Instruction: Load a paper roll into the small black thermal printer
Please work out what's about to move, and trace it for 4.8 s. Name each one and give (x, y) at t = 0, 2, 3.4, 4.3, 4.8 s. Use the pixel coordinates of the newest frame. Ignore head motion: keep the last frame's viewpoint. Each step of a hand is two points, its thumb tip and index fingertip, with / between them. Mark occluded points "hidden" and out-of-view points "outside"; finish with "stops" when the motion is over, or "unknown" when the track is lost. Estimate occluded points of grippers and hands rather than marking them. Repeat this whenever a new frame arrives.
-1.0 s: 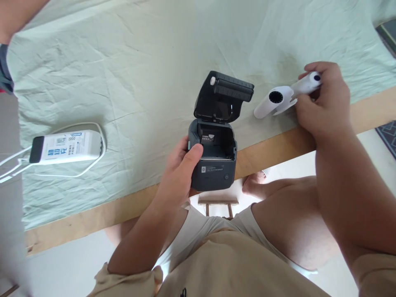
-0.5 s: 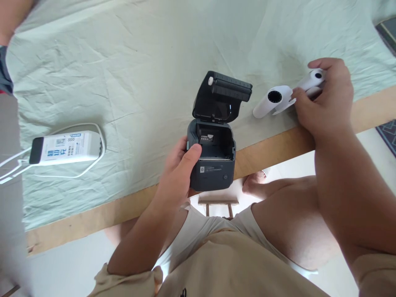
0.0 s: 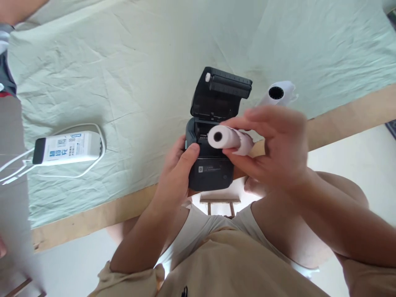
white paper roll with narrow core: (229, 139) (212, 151) hidden (212, 148) hidden
left hand: (201, 138)/(203, 136) (217, 154)/(198, 131) (186, 129)/(193, 142) (198, 137)/(200, 137) (197, 134)/(202, 140)

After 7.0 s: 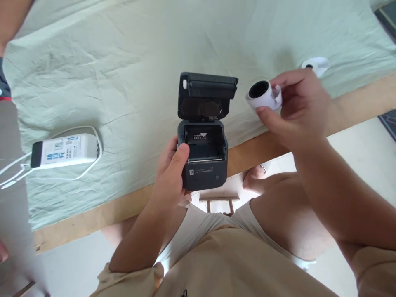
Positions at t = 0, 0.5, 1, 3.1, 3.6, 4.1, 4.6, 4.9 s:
white paper roll with wide core: (262, 96) (206, 143) (198, 151) hidden (207, 149) (289, 87) (260, 101) (254, 101)
right hand: (257, 111)/(264, 94) (215, 145)/(211, 149) (208, 170)/(209, 178) (222, 139)/(225, 129) (216, 141)/(210, 137) (293, 62)/(274, 66) (242, 110)/(257, 98) (251, 108)/(252, 91)

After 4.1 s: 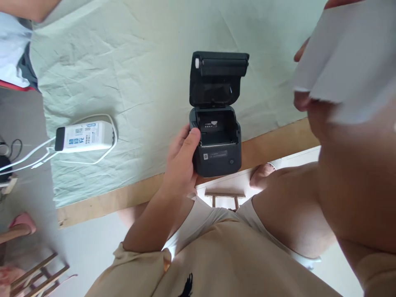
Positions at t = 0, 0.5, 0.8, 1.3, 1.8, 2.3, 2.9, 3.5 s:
small black thermal printer: (217, 132) (216, 132) (217, 132) (217, 133) (217, 133) (221, 136) (222, 135) (219, 142)
white paper roll with narrow core: (330, 62) (330, 62) (330, 62) (330, 62) outside (225, 132) (223, 142) hidden
white paper roll with wide core: (337, 54) (283, 86) (275, 88) stops
left hand: (201, 119)/(206, 123) (205, 120)/(207, 122) (204, 122)/(210, 126) (202, 122)/(208, 125) (205, 122)/(209, 123) (210, 129)/(211, 131) (228, 146)/(201, 115) (220, 135)/(205, 120)
right hand: (336, 30)/(306, 42) (258, 99)/(277, 85) (268, 98)/(271, 78) (321, 71)/(351, 15) (362, 51)/outside (234, 128)/(238, 135) (257, 133)/(262, 109) (230, 141)/(227, 107)

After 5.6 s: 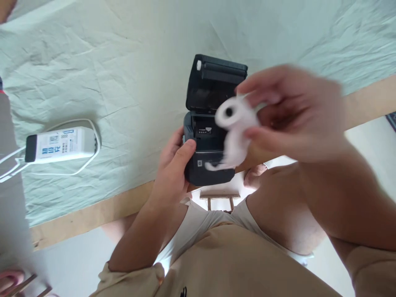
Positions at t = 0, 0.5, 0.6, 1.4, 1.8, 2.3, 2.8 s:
white paper roll with narrow core: (236, 120) (337, 60) (335, 57) hidden hidden (309, 64) (309, 64)
white paper roll with wide core: (262, 89) (262, 89) (262, 89) (273, 79) (287, 83) (219, 139) (214, 145)
left hand: (198, 133)/(197, 124) (198, 132)/(197, 124) (198, 132)/(197, 124) (199, 132)/(199, 125) (201, 132)/(197, 124) (204, 133)/(201, 127) (214, 151)/(198, 126)
right hand: (238, 130)/(236, 98) (296, 67)/(311, 65) (292, 69)/(314, 58) (259, 91)/(279, 61) (260, 101)/(278, 58) (228, 134)/(228, 146) (244, 131)/(251, 109)

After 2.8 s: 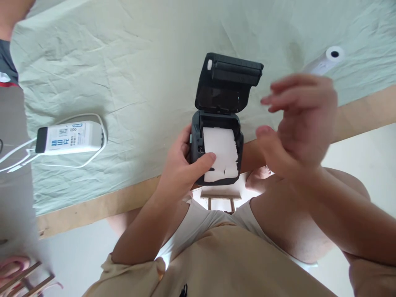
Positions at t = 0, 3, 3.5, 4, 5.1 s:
white paper roll with narrow core: (323, 64) (323, 64) (323, 64) (323, 64) (331, 95)
white paper roll with wide core: (219, 144) (231, 140) (291, 98) (266, 95) (266, 95)
right hand: (251, 130)/(260, 108) (237, 143)/(226, 116) (256, 103)/(269, 105) (299, 85)/(314, 53) (286, 113)/(312, 76)

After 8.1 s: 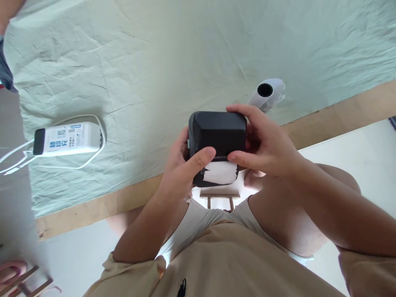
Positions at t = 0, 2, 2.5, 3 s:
small black thermal printer: (217, 147) (217, 138) (217, 139) hidden
white paper roll with narrow core: hidden (336, 69) (306, 81) hidden
white paper roll with wide core: (261, 96) (261, 96) (261, 96) (283, 83)
left hand: (222, 141)/(212, 128) (197, 121)/(211, 127) (201, 120)/(212, 131) unknown
right hand: (223, 158)/(222, 114) (308, 69)/(310, 67) (285, 96)/(296, 57) (259, 101)/(290, 56)

